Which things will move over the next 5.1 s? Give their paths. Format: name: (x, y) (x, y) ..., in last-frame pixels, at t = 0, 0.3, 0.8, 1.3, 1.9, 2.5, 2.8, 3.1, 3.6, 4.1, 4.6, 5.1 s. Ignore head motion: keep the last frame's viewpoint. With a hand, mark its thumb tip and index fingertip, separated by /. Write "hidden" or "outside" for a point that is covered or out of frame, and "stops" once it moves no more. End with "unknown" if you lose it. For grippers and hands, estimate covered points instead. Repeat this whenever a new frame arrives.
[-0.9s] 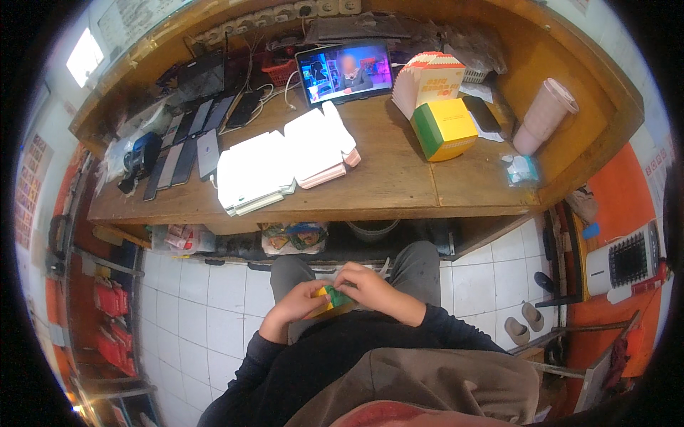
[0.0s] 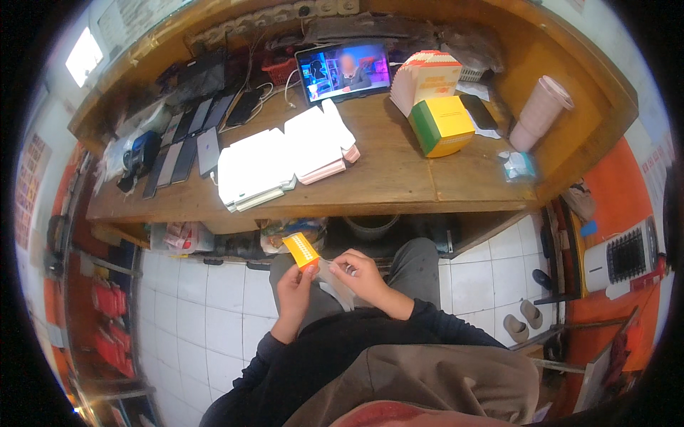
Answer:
yellow, green and orange printed cardboard box blank: (318, 271) (328, 260) (342, 249) (341, 269) (338, 285) (344, 300) (344, 301) (344, 265) (347, 283) (340, 274) (320, 253) (316, 271)
left hand: (311, 268)/(314, 264) (317, 263)/(317, 260) (348, 267)/(348, 252) (356, 284)/(356, 272) (334, 287)/(327, 283) (342, 300)/(339, 294) (341, 305)/(340, 297) (345, 300)/(345, 300) (332, 252)/(345, 259) (337, 262)/(336, 266) (344, 267)/(344, 264) (359, 279)/(361, 265)
right hand: (332, 270)/(333, 264) (336, 272)/(342, 269) (347, 263)/(349, 263) (363, 281)/(361, 274) (354, 284)/(353, 278) (353, 301)/(350, 300) (351, 298)/(352, 297) (369, 265)/(372, 257) (358, 270)/(357, 265) (354, 262)/(359, 259) (344, 265)/(347, 262) (331, 276)/(327, 263)

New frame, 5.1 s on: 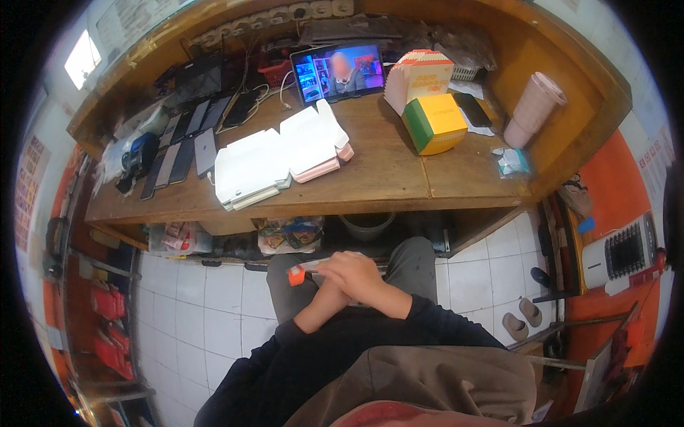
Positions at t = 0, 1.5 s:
yellow, green and orange printed cardboard box blank: (312, 269) (317, 254)
left hand: (355, 277)/(357, 263) (326, 258)/(327, 255)

